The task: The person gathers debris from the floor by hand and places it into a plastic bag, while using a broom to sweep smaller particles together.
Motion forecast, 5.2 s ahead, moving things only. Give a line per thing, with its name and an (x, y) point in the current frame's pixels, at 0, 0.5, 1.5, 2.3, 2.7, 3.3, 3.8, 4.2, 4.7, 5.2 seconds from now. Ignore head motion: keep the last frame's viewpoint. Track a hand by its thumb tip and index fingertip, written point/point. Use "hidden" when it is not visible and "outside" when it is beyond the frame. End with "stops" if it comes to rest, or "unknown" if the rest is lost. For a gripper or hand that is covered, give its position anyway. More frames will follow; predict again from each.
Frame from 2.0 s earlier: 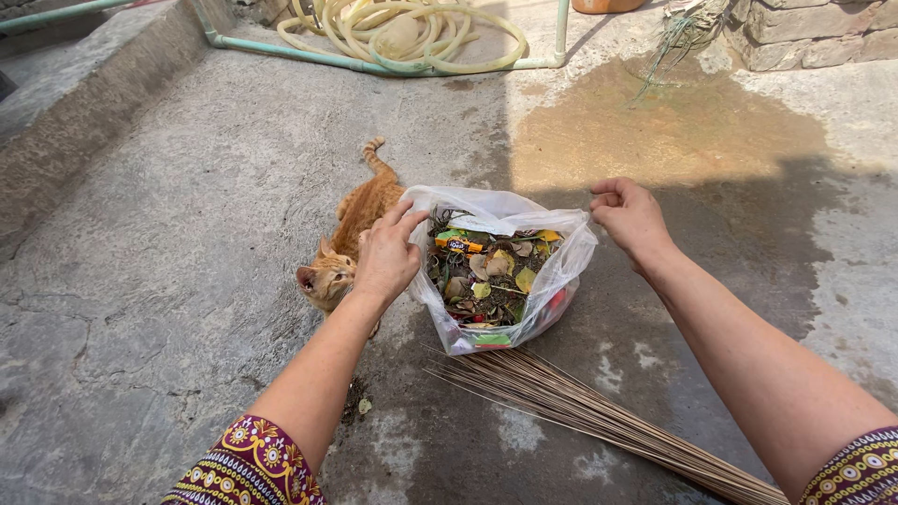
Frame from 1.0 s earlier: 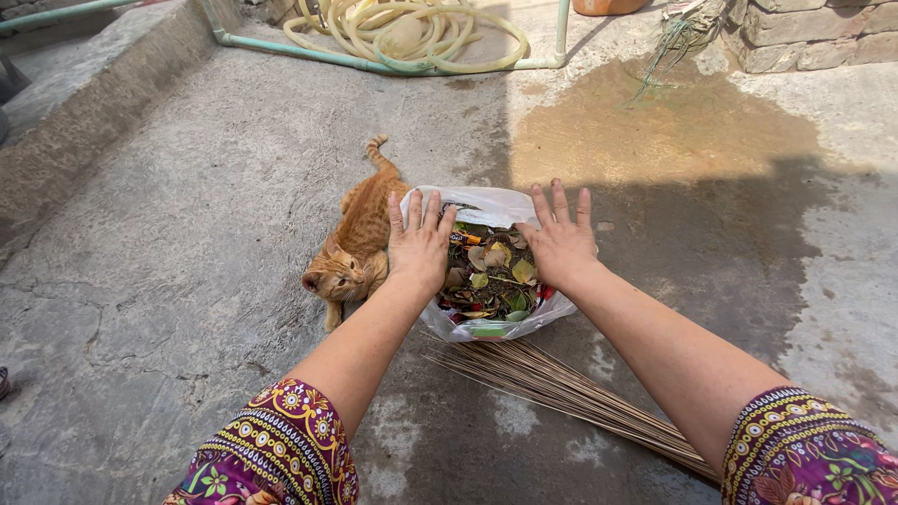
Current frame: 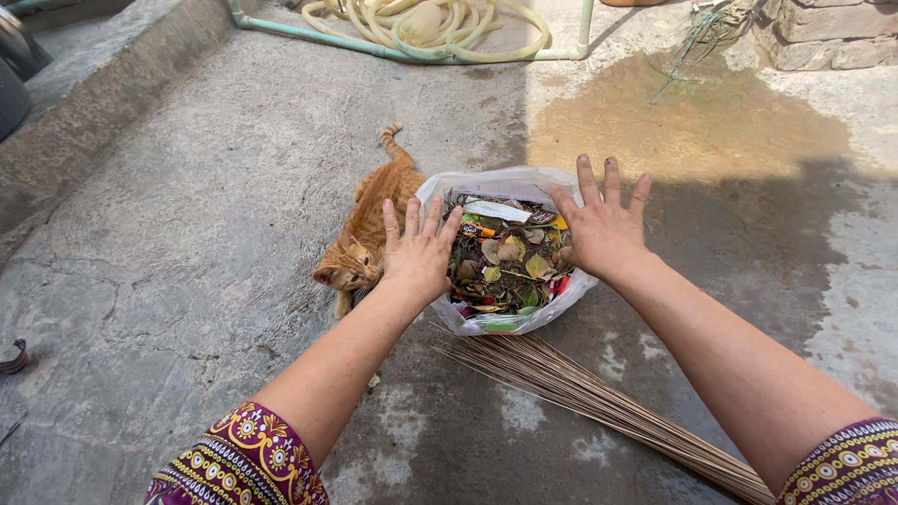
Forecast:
left hand: (444, 283)/(458, 206) (444, 270)/(457, 198) (405, 286)/(408, 213) (315, 350)/(302, 293) (306, 392)/(290, 344) (328, 424)/(308, 381) (345, 415)/(327, 375) (338, 412)/(329, 393) (350, 431)/(325, 398) (359, 438)/(346, 397)
right hand: (559, 261)/(553, 187) (567, 255)/(565, 188) (547, 283)/(537, 205) (365, 354)/(367, 285) (357, 404)/(377, 347) (373, 428)/(402, 377) (362, 428)/(388, 380) (361, 434)/(386, 383) (357, 438)/(386, 386) (370, 422)/(385, 382)

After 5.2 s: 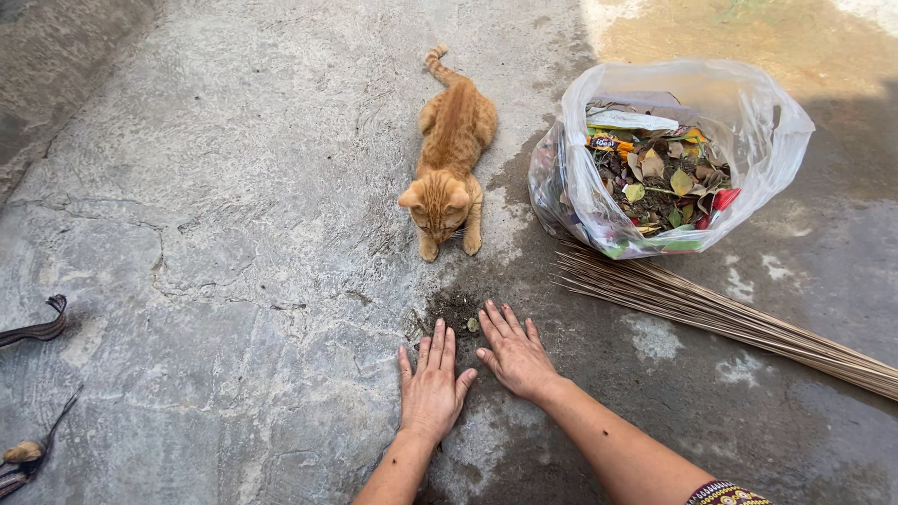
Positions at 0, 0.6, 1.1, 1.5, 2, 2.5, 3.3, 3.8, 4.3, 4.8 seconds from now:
left hand: (473, 369)/(444, 330) (486, 361)/(471, 311) (461, 319)/(420, 280) (474, 321)/(456, 278) (465, 339)/(413, 311) (470, 310)/(437, 274) (451, 338)/(410, 301) (464, 347)/(414, 313) (461, 328)/(411, 298) (465, 326)/(425, 290)
right hand: (478, 353)/(483, 312) (488, 326)/(504, 287) (463, 314)/(484, 271) (453, 302)/(460, 270) (473, 333)/(493, 292) (473, 320)/(491, 279) (469, 330)/(491, 287) (456, 348)/(474, 303) (467, 349)/(489, 306) (462, 338)/(481, 301)

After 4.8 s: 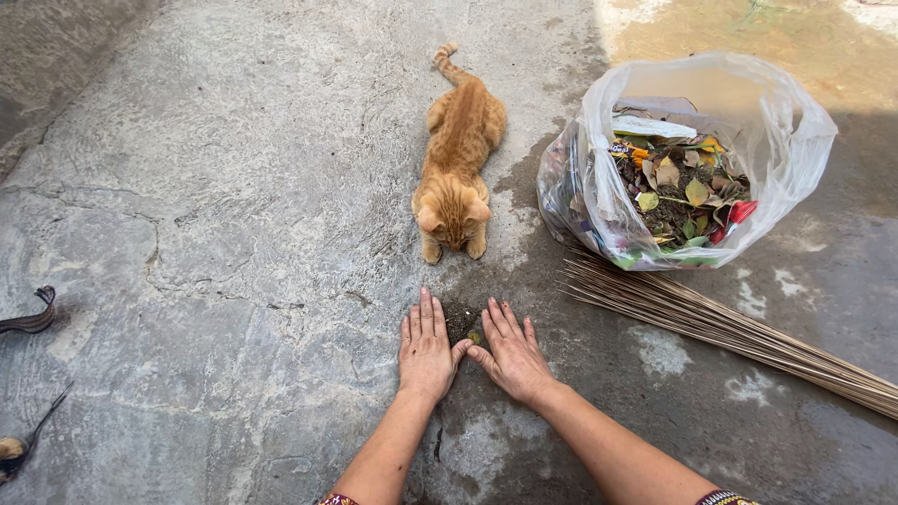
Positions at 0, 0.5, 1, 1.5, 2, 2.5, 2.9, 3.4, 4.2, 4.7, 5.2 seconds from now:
small pile of dark dirt and debris: (462, 324) (471, 320) (457, 324) (458, 321) (462, 321) (469, 282) (537, 192) (638, 164) (451, 321) stops
left hand: (469, 337)/(428, 297) (473, 330)/(473, 303) (455, 346)/(431, 300) (454, 334)/(451, 306) (463, 330)/(463, 311) (473, 296)/(472, 274) (557, 207)/(563, 176) (659, 160)/(663, 138) (501, 236)/(500, 229) (439, 301)/(424, 274) (458, 334)/(431, 294)
right hand: (466, 349)/(486, 310) (483, 344)/(487, 305) (470, 345)/(472, 303) (467, 326)/(458, 304) (473, 327)/(469, 311) (484, 294)/(482, 273) (568, 205)/(566, 181) (677, 167)/(679, 143) (571, 244)/(566, 217) (519, 304)/(523, 269) (490, 316)/(510, 276)

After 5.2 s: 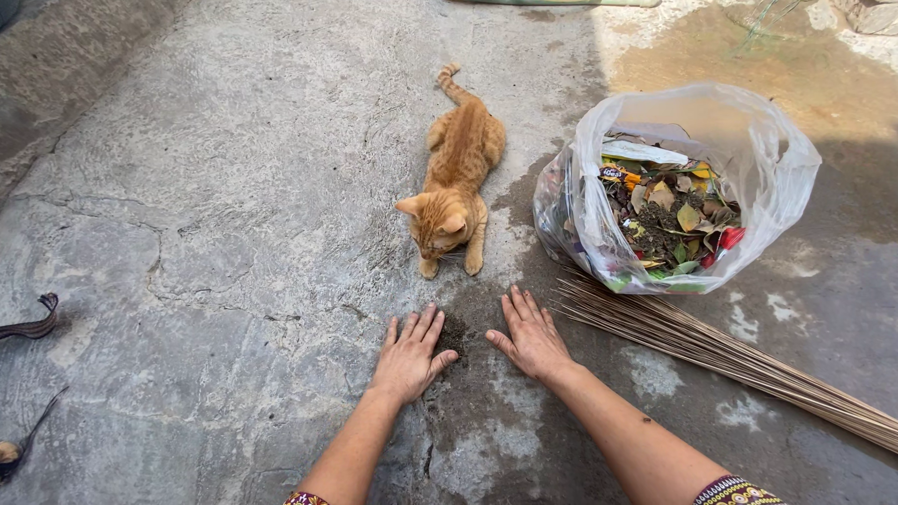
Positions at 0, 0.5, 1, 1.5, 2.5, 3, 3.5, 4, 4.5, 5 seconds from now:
small pile of dark dirt and debris: (450, 334) (450, 334) (450, 334) (450, 334) (436, 329) (440, 324) (449, 351) (462, 395) (453, 372) (457, 382)
left hand: (454, 350)/(428, 310) (433, 313)/(403, 280) (434, 311)/(408, 279) (435, 316)/(408, 283) (448, 348)/(428, 298) (446, 333)/(428, 296) (454, 370)/(442, 321) (467, 419)/(455, 363) (456, 385)/(415, 338) (435, 334)/(402, 296)
right hand: (486, 334)/(507, 294) (462, 299)/(486, 258) (461, 297)/(478, 264) (434, 304)/(458, 260) (434, 341)/(435, 296) (444, 338)/(448, 300) (450, 373)/(448, 323) (469, 425)/(462, 363) (470, 409)/(472, 347) (444, 345)/(454, 295)

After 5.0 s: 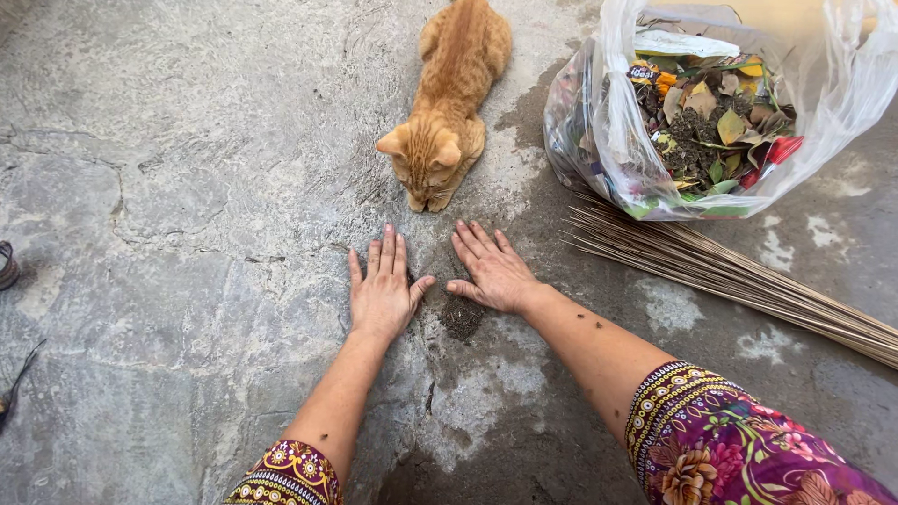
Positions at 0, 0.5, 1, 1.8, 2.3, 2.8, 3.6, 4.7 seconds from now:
small pile of dark dirt and debris: (460, 317) (460, 317) (460, 317) (460, 317) (456, 332) (463, 342) (458, 339) (482, 301)
left hand: (435, 276)/(397, 235) (471, 298)/(451, 252) (464, 351)/(416, 308) (464, 369)/(408, 328) (471, 339)/(422, 292) (475, 369)/(452, 316) (469, 368)/(440, 322) (480, 305)/(476, 290)
right hand: (445, 288)/(455, 233) (495, 325)/(490, 275) (493, 349)/(518, 284) (467, 377)/(482, 305) (468, 346)/(480, 283) (474, 373)/(462, 316) (475, 360)/(464, 321) (491, 307)/(487, 290)

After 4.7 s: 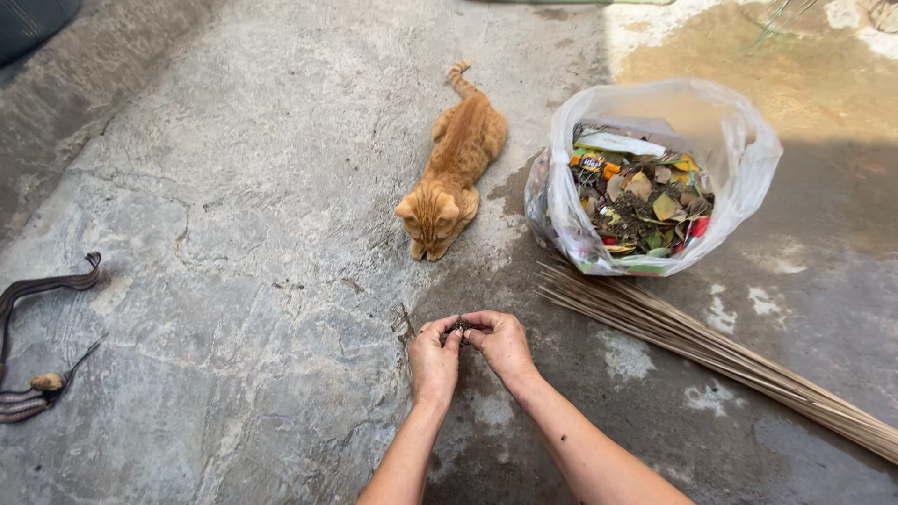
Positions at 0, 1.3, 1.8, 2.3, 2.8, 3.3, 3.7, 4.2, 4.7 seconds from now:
small pile of dark dirt and debris: (459, 328) (599, 190) (499, 301) (435, 372) (435, 372) (437, 364) (439, 358) stops
left hand: (455, 329)/(454, 318) (584, 200)/(585, 183) (476, 272)/(476, 255) (395, 309)/(411, 308) (411, 379)/(406, 338) (447, 462)/(438, 397) (452, 435)/(436, 380) (452, 394)/(413, 355) (438, 384)/(413, 326)
right hand: (466, 334)/(464, 321) (606, 194)/(603, 173) (501, 265)/(495, 253) (451, 337)/(457, 304) (458, 407)/(447, 368) (461, 443)/(444, 403) (457, 420)/(443, 382) (450, 401)/(459, 348) (451, 390)/(453, 337)

